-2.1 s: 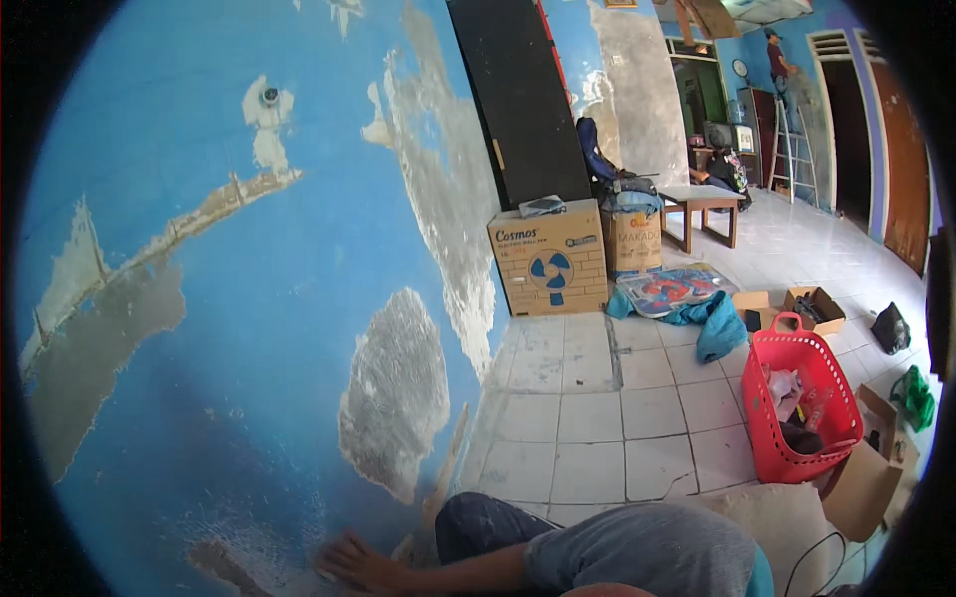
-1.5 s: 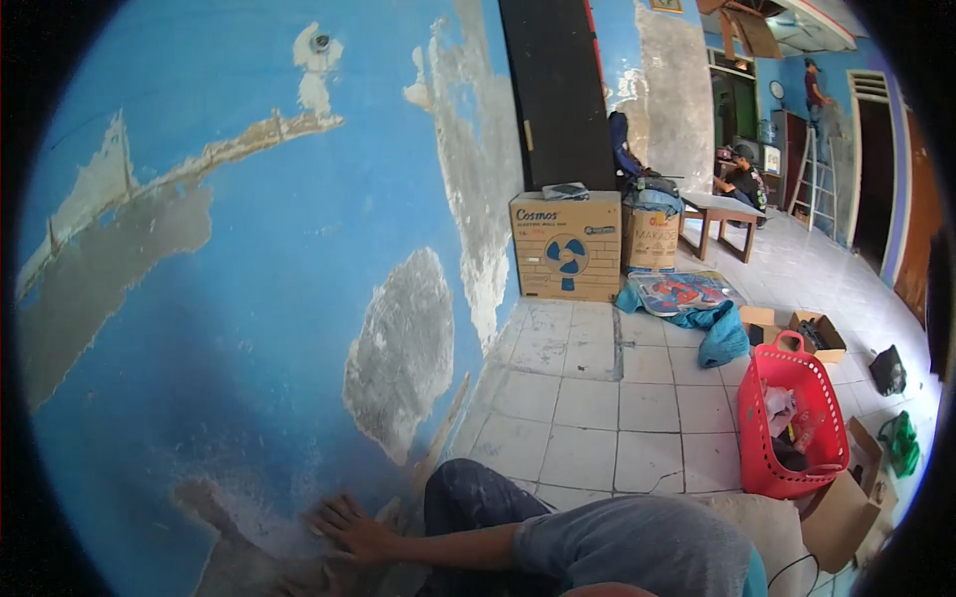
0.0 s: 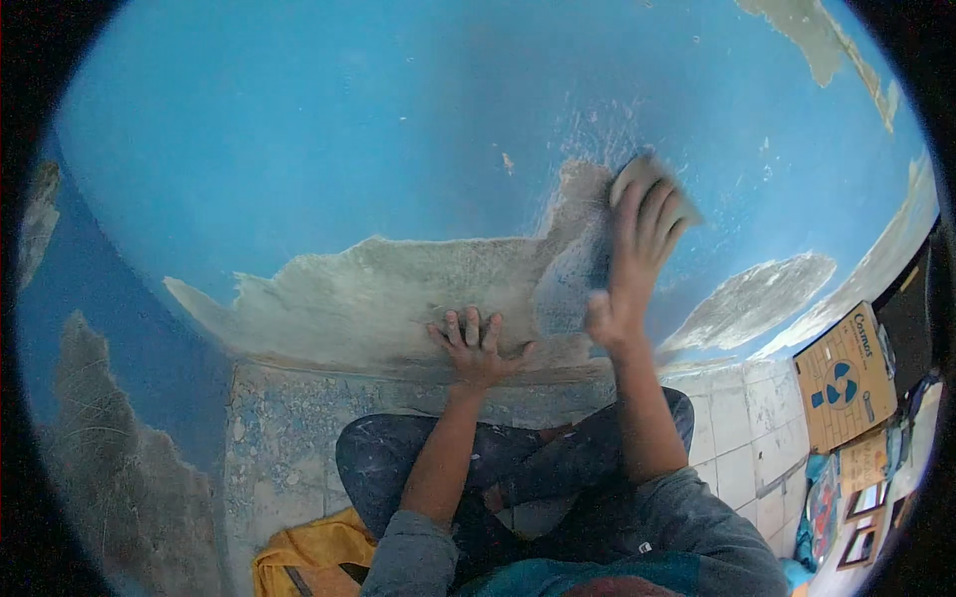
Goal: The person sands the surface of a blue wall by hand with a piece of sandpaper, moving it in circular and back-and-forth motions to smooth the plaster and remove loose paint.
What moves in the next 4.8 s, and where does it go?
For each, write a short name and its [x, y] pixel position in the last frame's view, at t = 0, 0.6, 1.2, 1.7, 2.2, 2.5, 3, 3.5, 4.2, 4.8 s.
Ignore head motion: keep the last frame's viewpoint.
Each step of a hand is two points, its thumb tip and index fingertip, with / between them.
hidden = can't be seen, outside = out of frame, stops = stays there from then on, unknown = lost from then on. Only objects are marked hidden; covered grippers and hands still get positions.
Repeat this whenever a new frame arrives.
folded piece of sandpaper: [653, 191] [687, 221] [606, 304] [568, 326] [553, 332] [556, 335] [558, 336] [802, 147] [712, 63] [774, 118]
left hand: [532, 346]/[499, 312] [540, 348]/[511, 312] [535, 346]/[508, 308] [495, 388]/[517, 369] [325, 297]/[294, 304] [589, 283]/[628, 244] [621, 248]/[641, 202] [506, 348]/[502, 319] [514, 345]/[507, 314] [513, 352]/[492, 314]
right hand: [591, 290]/[645, 189] [619, 267]/[682, 217] [559, 329]/[597, 290] [529, 363]/[553, 321] [513, 367]/[538, 324] [520, 360]/[540, 326] [526, 361]/[544, 327] [730, 155]/[789, 131] [670, 151]/[698, 61] [720, 185]/[760, 115]

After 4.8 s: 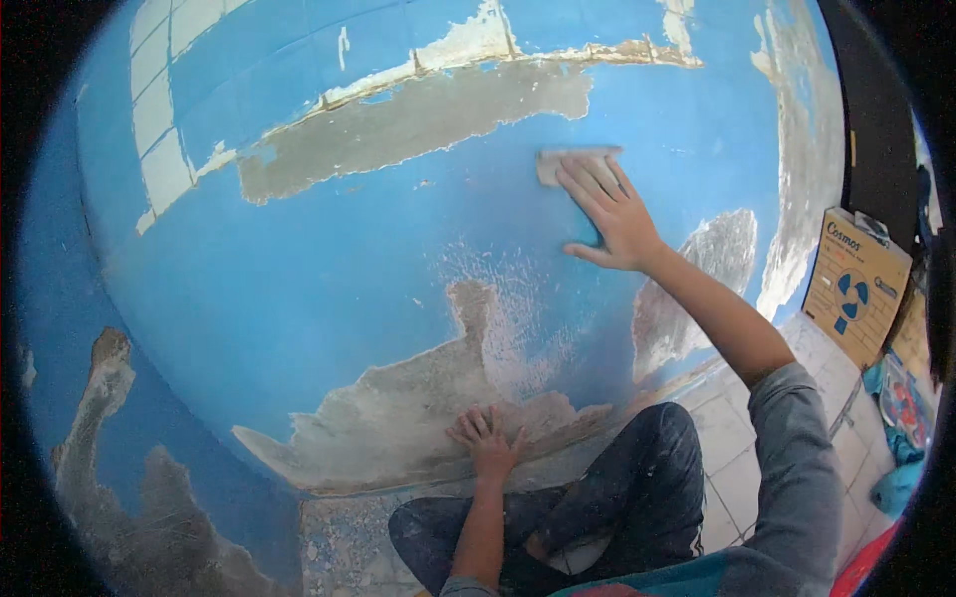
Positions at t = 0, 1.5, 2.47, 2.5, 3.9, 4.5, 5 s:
folded piece of sandpaper: [578, 167] [542, 104] [578, 160] [575, 169] [557, 380] [534, 325] [546, 376]
right hand: [569, 240]/[565, 175] [549, 176]/[531, 129] [534, 254]/[571, 198] [529, 242]/[567, 185] [553, 416]/[550, 384] [525, 368]/[526, 329] [551, 403]/[540, 380]

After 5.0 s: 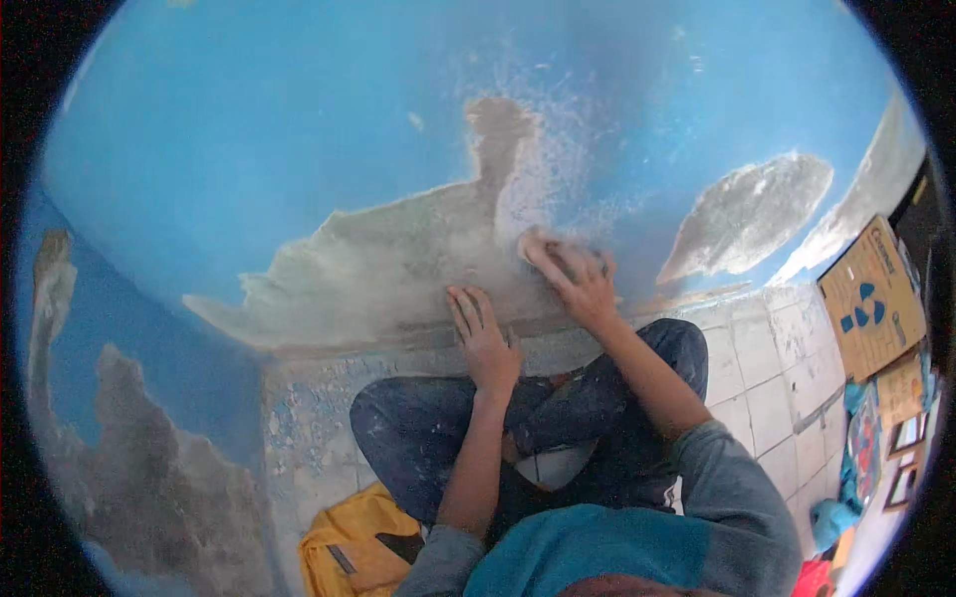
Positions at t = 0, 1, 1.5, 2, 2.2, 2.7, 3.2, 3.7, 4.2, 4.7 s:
folded piece of sandpaper: [550, 251] [522, 232] [540, 151] [516, 234] [507, 173] [524, 276] [523, 67] [525, 85] [502, 270] [520, 204]
left hand: [512, 327]/[476, 285] [544, 208]/[532, 219] [598, 195]/[569, 135] [563, 259]/[534, 215] [571, 208]/[532, 150] [559, 298]/[540, 267] [604, 120]/[557, 53] [597, 140]/[561, 73] [551, 290]/[524, 255] [582, 229]/[548, 187]
right hand: [548, 284]/[542, 255] [572, 294]/[552, 298] [574, 297]/[553, 300] [567, 296]/[551, 299] [571, 294]/[554, 299] [573, 295]/[553, 298] [572, 304]/[556, 306] stops

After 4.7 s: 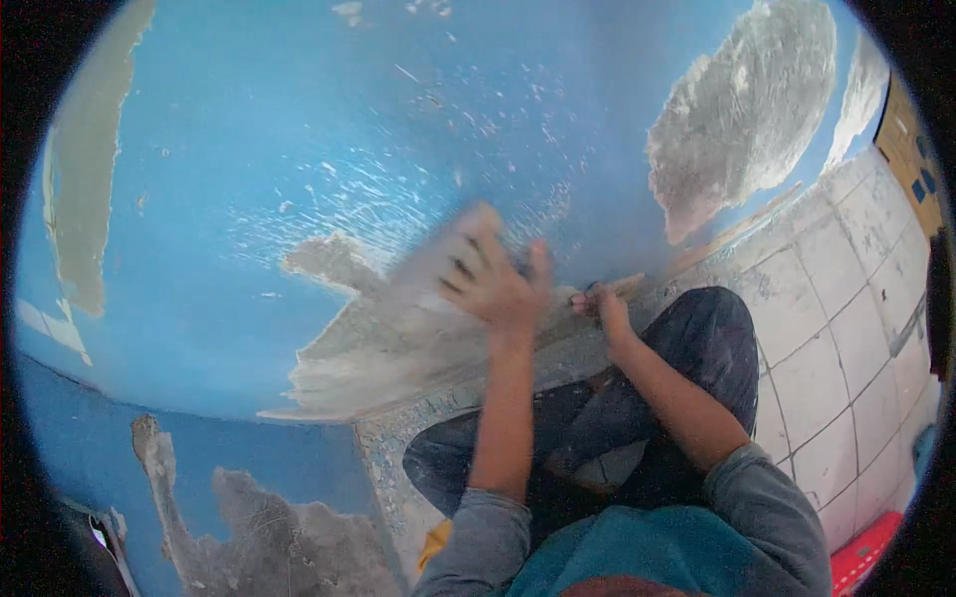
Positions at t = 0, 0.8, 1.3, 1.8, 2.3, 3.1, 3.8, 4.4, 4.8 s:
folded piece of sandpaper: [448, 254] [508, 296] [440, 213] [223, 139] [503, 259] [432, 204] [363, 154] [402, 208] [507, 280]
left hand: [537, 238]/[469, 220] [550, 299]/[511, 280] [523, 205]/[468, 178] [396, 98]/[265, 84] [557, 272]/[514, 245] [522, 204]/[450, 173] [503, 142]/[387, 112] [504, 205]/[403, 183] [561, 278]/[519, 259]

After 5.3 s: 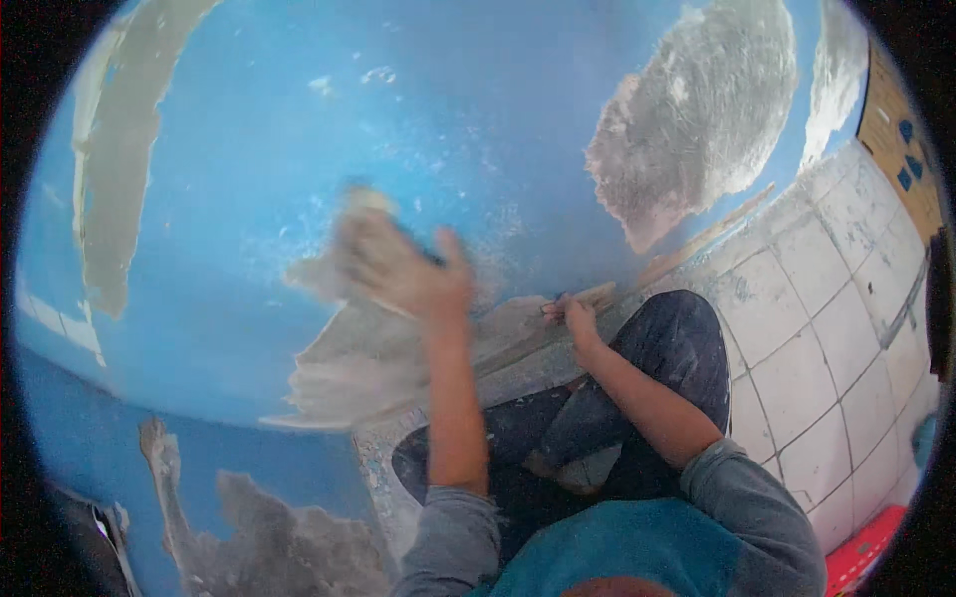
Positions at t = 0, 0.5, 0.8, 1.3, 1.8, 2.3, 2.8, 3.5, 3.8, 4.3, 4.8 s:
folded piece of sandpaper: [363, 239] [287, 184] [512, 282] [471, 251] [538, 307] [472, 229] [503, 266] [387, 147] [522, 285] [503, 270] [499, 275]
left hand: [445, 225]/[366, 212] [382, 185]/[309, 174] [545, 304]/[525, 284] [519, 256]/[490, 233] [501, 323]/[495, 319] [439, 362]/[443, 346] [422, 372]/[434, 359] [418, 373]/[425, 365] [417, 371]/[424, 364] [421, 371]/[426, 363] [430, 344]/[440, 332]
right hand: [564, 292]/[550, 301] [567, 292]/[555, 304] [571, 285]/[560, 295] [594, 277]/[580, 284] [557, 297]/[540, 317] [495, 263]/[477, 232] [483, 307]/[483, 255] [400, 260]/[404, 166] [504, 335]/[511, 275] [485, 319]/[490, 260] [492, 326]/[486, 275]

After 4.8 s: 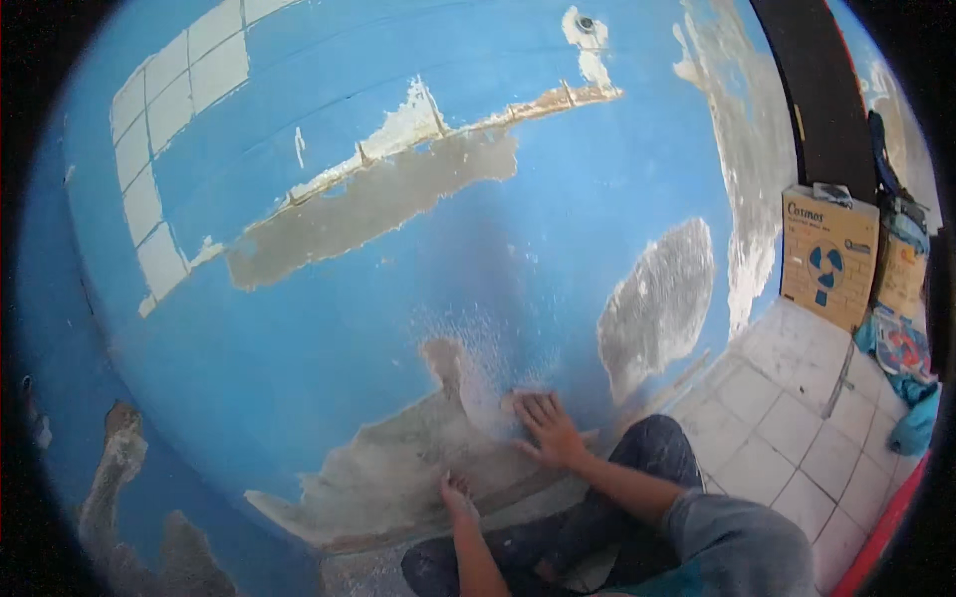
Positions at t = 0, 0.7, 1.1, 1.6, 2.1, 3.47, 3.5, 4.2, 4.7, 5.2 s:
folded piece of sandpaper: [532, 404] [496, 372] [499, 369] [514, 403] [531, 420] [581, 300] [567, 315] [541, 421] [538, 403] [516, 437]
left hand: [446, 473]/[450, 471] [487, 546]/[451, 528] [531, 592]/[500, 582] [496, 439]/[439, 429] unknown
right hand: [519, 445]/[523, 403] [496, 424]/[486, 374] [498, 418]/[489, 375] [517, 436]/[512, 401] [532, 453]/[522, 428] [534, 376]/[558, 323] [531, 374]/[560, 320] [543, 458]/[532, 429] [543, 420]/[538, 406] [540, 416]/[532, 427]

